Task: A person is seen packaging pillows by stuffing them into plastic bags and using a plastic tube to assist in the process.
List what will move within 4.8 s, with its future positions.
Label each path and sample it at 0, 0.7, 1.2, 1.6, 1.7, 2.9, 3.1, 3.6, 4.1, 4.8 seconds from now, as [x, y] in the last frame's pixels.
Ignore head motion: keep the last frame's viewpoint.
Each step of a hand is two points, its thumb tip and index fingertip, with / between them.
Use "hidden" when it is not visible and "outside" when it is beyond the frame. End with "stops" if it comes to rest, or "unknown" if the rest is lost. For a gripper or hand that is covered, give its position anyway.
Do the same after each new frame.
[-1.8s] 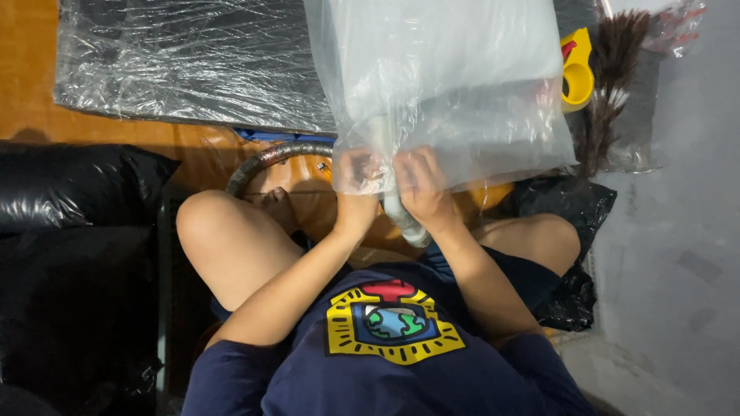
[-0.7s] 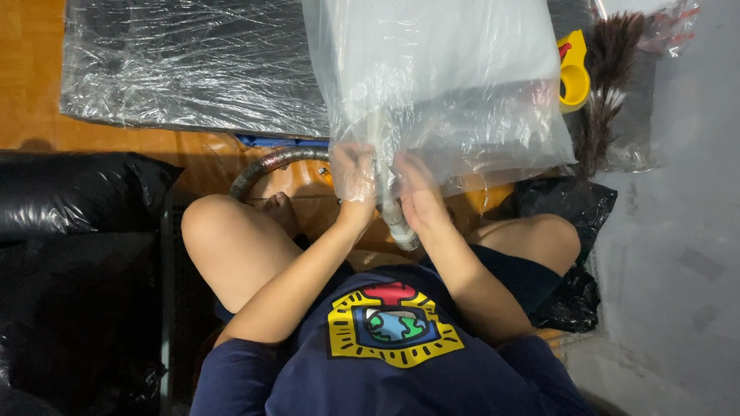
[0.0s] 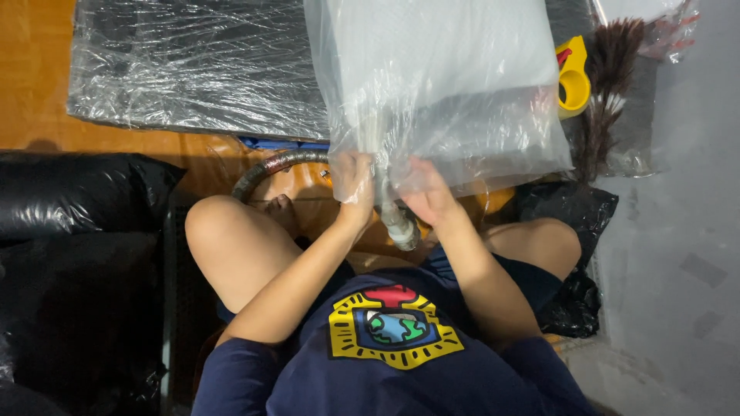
grey vacuum hose with tube nozzle: [398, 229] [399, 230] [396, 233] [394, 233] [395, 234] [403, 233] [404, 231] [404, 218] [414, 225] [412, 224]
left hand: [367, 153]/[367, 162] [380, 164]/[360, 149] [353, 234]/[362, 235] [390, 123]/[368, 139] [395, 127]/[374, 141] [404, 133]/[390, 143] [401, 133]/[391, 141] [399, 134]/[383, 132] stops
right hand: [410, 158]/[398, 156] [375, 144]/[359, 145] [380, 145]/[372, 158] [381, 148]/[375, 156] [380, 148]/[374, 156] [385, 170]/[378, 168] [392, 173]/[382, 174] [392, 213]/[401, 182] [433, 151]/[426, 152] [445, 163]/[447, 143]

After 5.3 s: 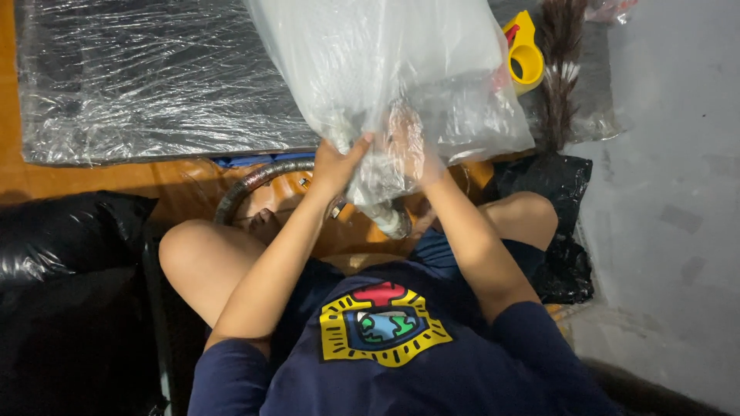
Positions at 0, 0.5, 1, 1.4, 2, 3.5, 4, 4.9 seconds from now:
white pillow in clear plastic bag: [386, 67] [383, 68] [381, 71] [389, 69] [383, 71] [372, 69] [369, 69] [360, 59]
grey vacuum hose with tube nozzle: [387, 220] [389, 220] [391, 218] [388, 216] [386, 212] [395, 203] stops
left hand: [373, 141]/[350, 132] [367, 144]/[350, 139] [360, 143]/[351, 142] [369, 138]/[351, 138] [380, 120]/[347, 127] [374, 139]/[350, 131] [373, 141]/[346, 131] [388, 138]/[345, 126]
right hand: [392, 131]/[389, 113] [431, 98]/[462, 88] [447, 101]/[460, 80] [422, 195]/[403, 191] [367, 157]/[375, 157] [474, 158]/[477, 163] [418, 147]/[420, 136] [371, 163]/[375, 158]

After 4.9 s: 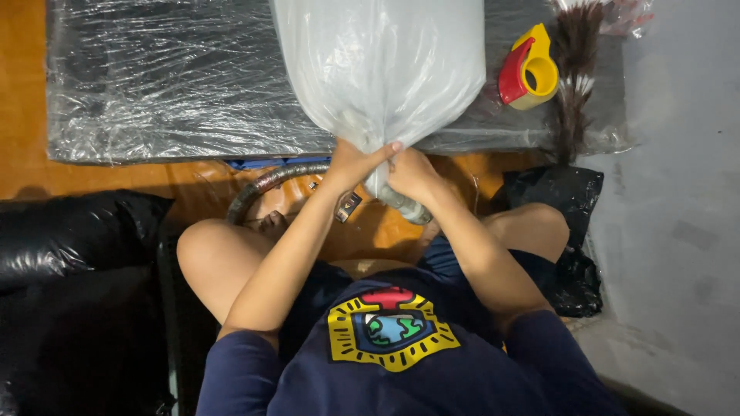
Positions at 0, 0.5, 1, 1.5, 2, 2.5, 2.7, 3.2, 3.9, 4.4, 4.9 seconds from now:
white pillow in clear plastic bag: [382, 58] [379, 50] [381, 45] [390, 48] [377, 47] [381, 47] [383, 49] [356, 103] [339, 121] [402, 39] [397, 46]
grey vacuum hose with tube nozzle: [405, 206] [406, 203] [392, 215] [393, 226] [389, 242] [380, 240] [381, 236] [385, 219] [380, 220] [393, 224] [406, 246]
left hand: [406, 139]/[362, 124] [391, 135]/[361, 125] [393, 154]/[372, 130] [389, 159]/[345, 130] [389, 178]/[350, 147] [383, 177]/[344, 144] [375, 196]/[330, 156] [145, 305]/[127, 296] outside outside [247, 385]/[238, 394]
right hand: [385, 162]/[389, 158] [387, 163]/[387, 164] [354, 142]/[364, 126] [345, 129]/[368, 125] [344, 150]/[353, 147] [337, 142]/[340, 149] [348, 143]/[353, 149] [374, 132]/[379, 136] [366, 128]/[369, 132] [377, 139]/[388, 149] [375, 172]/[383, 178]

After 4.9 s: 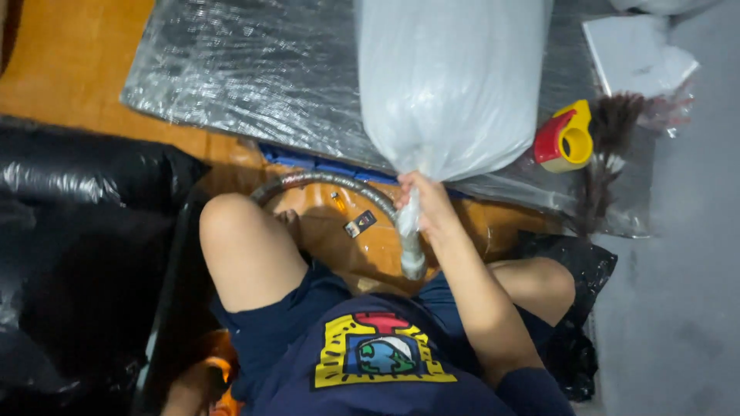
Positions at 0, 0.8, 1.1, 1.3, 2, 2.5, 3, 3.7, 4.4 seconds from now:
white pillow in clear plastic bag: [451, 75] [455, 64] [449, 61] [451, 48] [448, 55] [448, 57] [443, 55] stops
grey vacuum hose with tube nozzle: [412, 254] [409, 259] [402, 256] [396, 255] [396, 260] [397, 260] [396, 258] stops
left hand: [222, 351]/[210, 358] [495, 89]/[476, 34] [487, 87]/[468, 34] [483, 85]/[465, 36] [480, 94]/[461, 49] [495, 105]/[498, 39] [516, 134]/[504, 96] [464, 17]/outside [459, 26]/outside
right hand: [401, 179]/[407, 186] [396, 194]/[393, 199] [392, 195]/[392, 204] [388, 195]/[388, 201] [382, 198]/[383, 206] [384, 194]/[381, 200] [387, 189]/[383, 199] [379, 201]/[373, 204] [377, 201]/[377, 207]

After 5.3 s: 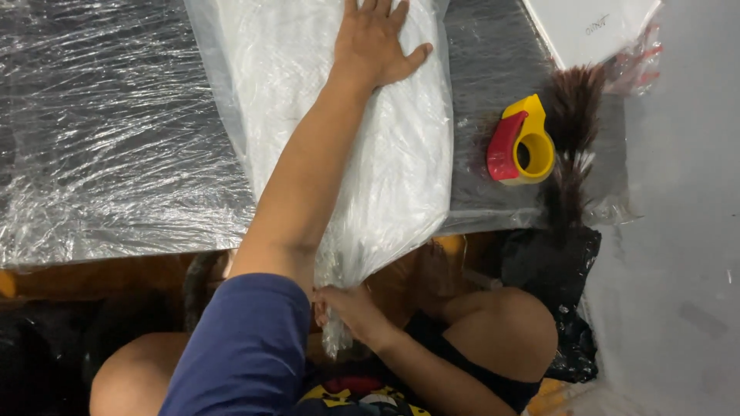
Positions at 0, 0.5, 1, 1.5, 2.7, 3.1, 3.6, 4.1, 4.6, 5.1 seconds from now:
white pillow in clear plastic bag: [342, 110] [341, 113] [343, 114] [334, 119] [326, 137] [332, 136] stops
grey vacuum hose with tube nozzle: [336, 341] [337, 344] [337, 346] [350, 356] [353, 358] [355, 358] [352, 356] [354, 356] [356, 355] [360, 346]
left hand: [427, 45]/outside outside [331, 4]/outside [197, 99]/[187, 120] [299, 160]/[268, 117] [314, 165]/[278, 123] stops
right hand: [319, 295]/[318, 305] [318, 298]/[322, 309] [317, 304]/[322, 313] [319, 295]/[323, 297] [328, 292]/[330, 293] [324, 296]/[330, 301] [322, 297]/[329, 304] [322, 297]/[327, 302] [322, 298]/[325, 304] [324, 292]/[320, 297]

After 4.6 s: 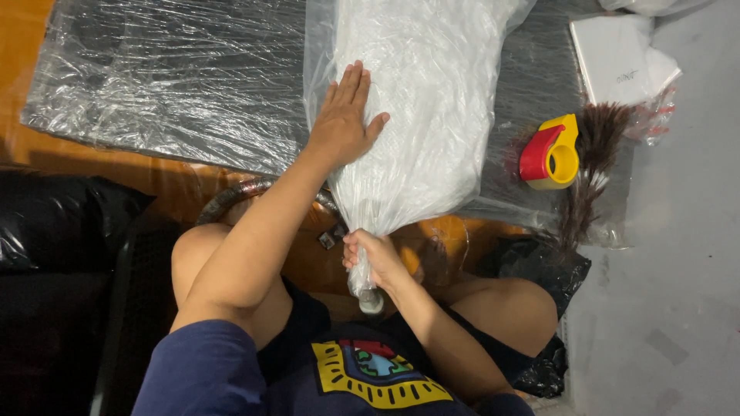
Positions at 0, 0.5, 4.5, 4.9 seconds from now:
grey vacuum hose with tube nozzle: [370, 297] [372, 293] [395, 245] [398, 251]
left hand: [384, 112]/[363, 71] [383, 112]/[362, 72] [470, 48]/[477, 28] [468, 114]/[473, 99]

